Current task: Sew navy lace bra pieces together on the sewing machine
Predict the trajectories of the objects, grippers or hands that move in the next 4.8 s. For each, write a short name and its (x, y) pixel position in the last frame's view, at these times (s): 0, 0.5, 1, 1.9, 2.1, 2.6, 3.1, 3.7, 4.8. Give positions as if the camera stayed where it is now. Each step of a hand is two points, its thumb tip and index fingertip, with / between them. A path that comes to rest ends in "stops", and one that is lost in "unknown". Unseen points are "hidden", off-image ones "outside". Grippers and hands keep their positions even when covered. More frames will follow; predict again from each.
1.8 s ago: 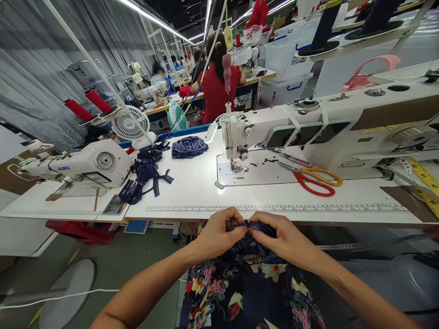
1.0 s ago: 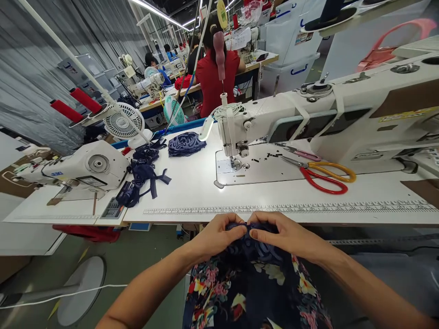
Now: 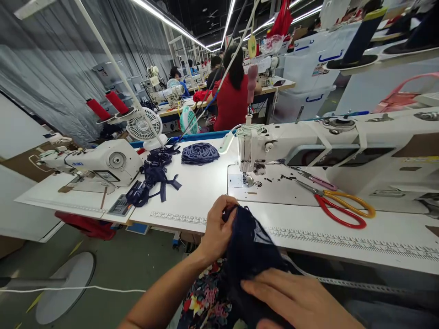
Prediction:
navy lace bra being sewn: (251, 251) (239, 259) (246, 266) (238, 281) (238, 280) (236, 275) (235, 276) (234, 273) (234, 262)
left hand: (238, 207)/(238, 210) (242, 228)/(240, 231) (245, 240)/(246, 239) (232, 248)/(238, 254) (231, 248)/(237, 253) (232, 246)/(238, 244) (233, 246)/(236, 245) (233, 245)/(237, 243) (232, 233)/(231, 235)
right hand: (263, 311)/(246, 282) (255, 244)/(249, 237) (254, 239)/(255, 247) (249, 263)/(243, 264) (246, 254)/(244, 252) (243, 249)/(239, 244) (244, 247)/(242, 238) (245, 251)/(239, 240) (245, 246)/(244, 247)

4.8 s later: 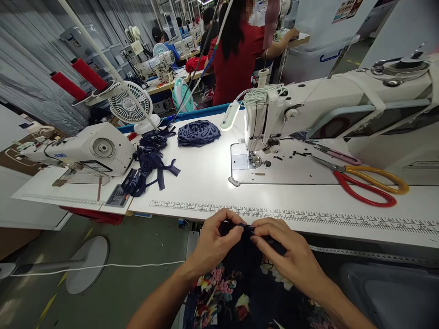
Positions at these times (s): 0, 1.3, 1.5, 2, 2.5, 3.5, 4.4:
navy lace bra being sewn: (246, 256) (206, 162) (206, 160) (210, 160) (216, 152) (215, 156) (216, 151)
left hand: (242, 224)/(241, 225) (235, 182)/(242, 186) (229, 183)/(240, 184) (233, 178)/(244, 178) (242, 168)/(253, 169) (241, 173)/(251, 171) (242, 166)/(252, 166)
right hand: (257, 236)/(256, 238) (251, 168)/(233, 170) (262, 171)/(241, 168) (257, 168)/(252, 168) (275, 164)/(271, 174) (270, 168)/(264, 168) (276, 164)/(270, 170)

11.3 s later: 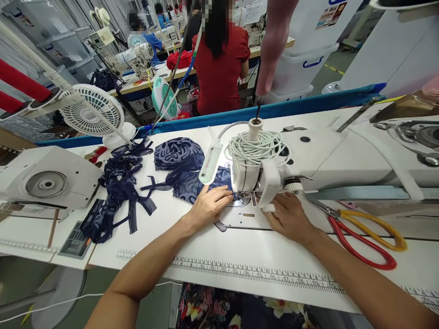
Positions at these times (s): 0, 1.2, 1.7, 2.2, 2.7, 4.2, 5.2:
navy lace bra being sewn: (196, 183) (187, 211) (191, 217) (191, 220) (196, 226) (187, 235) (188, 231)
left hand: (224, 200)/(233, 200) (209, 240)/(214, 240) (235, 245)/(232, 241) (230, 238)/(233, 246) (232, 242)/(227, 242) (204, 265)/(209, 270) (205, 262)/(210, 259)
right hand: (267, 203)/(264, 211) (231, 230)/(228, 232) (243, 245)/(240, 249) (311, 230)/(308, 226) (236, 243)/(230, 240) (221, 274)/(210, 275) (223, 266)/(228, 277)

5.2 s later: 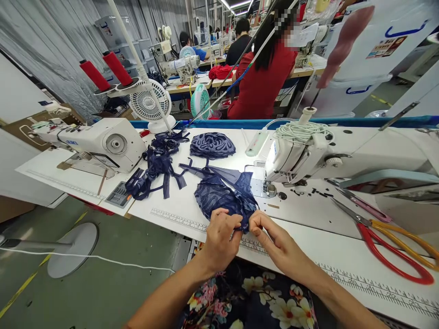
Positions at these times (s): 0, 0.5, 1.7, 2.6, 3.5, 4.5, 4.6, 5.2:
navy lace bra being sewn: (225, 196) (224, 193) (196, 192) (236, 217) (245, 210) (249, 205) (248, 203) (238, 179)
left hand: (234, 226)/(244, 219) (229, 210)/(233, 212) (170, 200)/(178, 201) (260, 199)/(261, 200) (261, 201)/(266, 196) (259, 194)/(262, 193) (260, 190)/(263, 189) (221, 142)/(222, 142)
right hand: (255, 226)/(257, 237) (256, 220)/(253, 211) (189, 212)/(191, 216) (266, 211)/(264, 210) (271, 207)/(268, 199) (273, 207)/(266, 196) (272, 206)/(267, 194) (275, 211)/(267, 204)

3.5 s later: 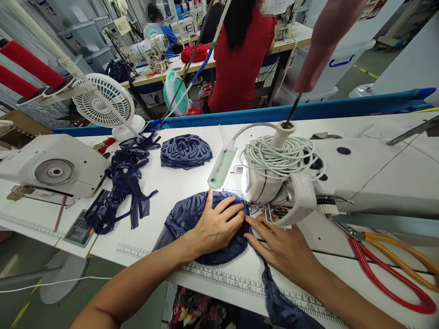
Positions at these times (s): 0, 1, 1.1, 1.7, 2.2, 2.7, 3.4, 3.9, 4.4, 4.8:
navy lace bra being sewn: (223, 236) (228, 228) (226, 226) (208, 203) (204, 200) (205, 195) (207, 192) (215, 201) (222, 216) (224, 215)
left hand: (240, 223)/(246, 215) (237, 213)/(241, 210) (238, 209)/(243, 205) (181, 160)/(183, 159) (204, 226)/(203, 218) (195, 210)/(210, 201) (204, 204)/(211, 203) (197, 227)/(205, 220) (232, 228)/(231, 226) (241, 219)/(239, 215)
right hand: (251, 231)/(248, 217) (253, 229)/(246, 214) (253, 228)/(247, 212) (255, 237)/(245, 230) (230, 212)/(213, 200) (219, 210)/(214, 207) (223, 202)/(217, 200) (268, 271)/(254, 253) (260, 256)/(247, 241) (254, 258)/(244, 234)

